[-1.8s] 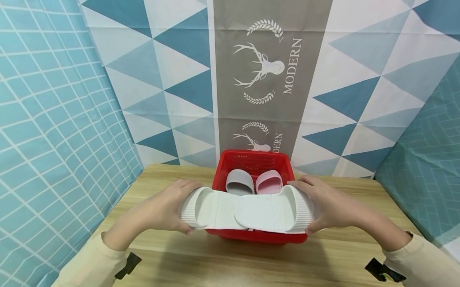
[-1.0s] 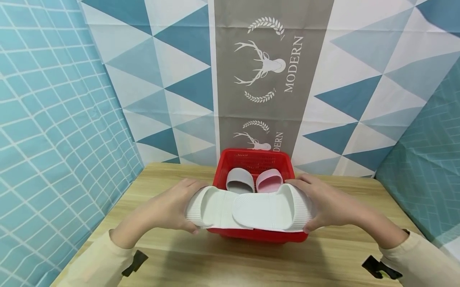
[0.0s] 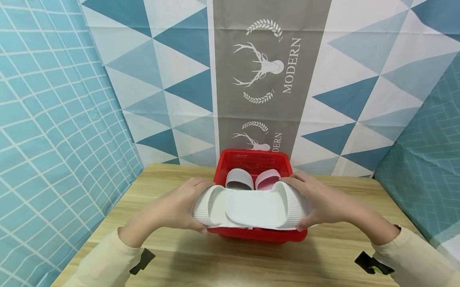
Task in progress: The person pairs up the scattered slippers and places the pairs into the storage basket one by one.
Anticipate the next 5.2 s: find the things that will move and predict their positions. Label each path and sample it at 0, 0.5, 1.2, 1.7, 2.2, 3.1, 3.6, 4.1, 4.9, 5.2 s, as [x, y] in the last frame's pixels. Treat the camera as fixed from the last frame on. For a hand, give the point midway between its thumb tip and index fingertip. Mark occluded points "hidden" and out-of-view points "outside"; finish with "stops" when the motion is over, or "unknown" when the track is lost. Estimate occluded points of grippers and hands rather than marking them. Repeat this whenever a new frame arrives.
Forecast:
white ribbed slipper: [264, 207] [262, 207] [255, 207] [253, 209] [253, 209] [252, 210] [251, 207] stops
left hand: [207, 211] [209, 210] [212, 211] [215, 213] [216, 214] [217, 215] [218, 213] stops
right hand: [285, 207] [282, 206] [275, 207] [270, 209] [268, 209] [263, 208] [261, 206] [258, 205] [250, 206] [247, 208]

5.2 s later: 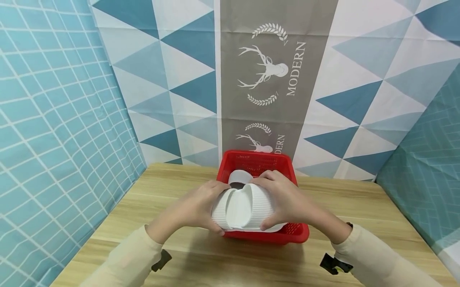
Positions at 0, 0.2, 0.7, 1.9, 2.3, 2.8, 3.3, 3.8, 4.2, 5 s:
white ribbed slipper: [221, 210] [221, 211] [221, 209] [223, 211] [220, 208] [223, 210] [231, 217] [231, 222] [232, 230] [244, 231]
white ribbed slipper: [251, 207] [250, 208] [249, 207] [250, 207] [252, 202] [254, 200] [258, 201] [259, 202] [257, 203] [256, 199]
left hand: [225, 212] [225, 212] [225, 211] [227, 213] [223, 210] [226, 212] [228, 218] [218, 209] [222, 215] [232, 222]
right hand: [250, 208] [249, 208] [247, 207] [249, 205] [266, 195] [266, 197] [268, 196] [270, 194] [270, 194] [265, 198]

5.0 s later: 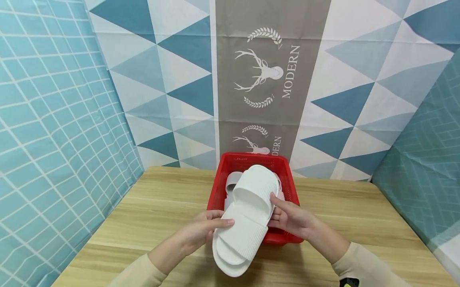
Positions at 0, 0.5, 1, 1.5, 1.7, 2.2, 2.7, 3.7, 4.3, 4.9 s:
white ribbed slipper: [242, 232] [247, 228] [270, 214] [276, 199] [272, 193] [254, 185] [242, 187] [244, 200] stops
white ribbed slipper: [253, 199] [256, 198] [276, 189] [280, 177] [275, 171] [258, 167] [245, 170] [243, 179] stops
left hand: [230, 223] [227, 218] [208, 194] stops
right hand: [262, 198] [263, 194] [285, 184] [287, 172] [281, 166] [263, 161] [248, 164] [248, 176] [250, 179] [251, 179]

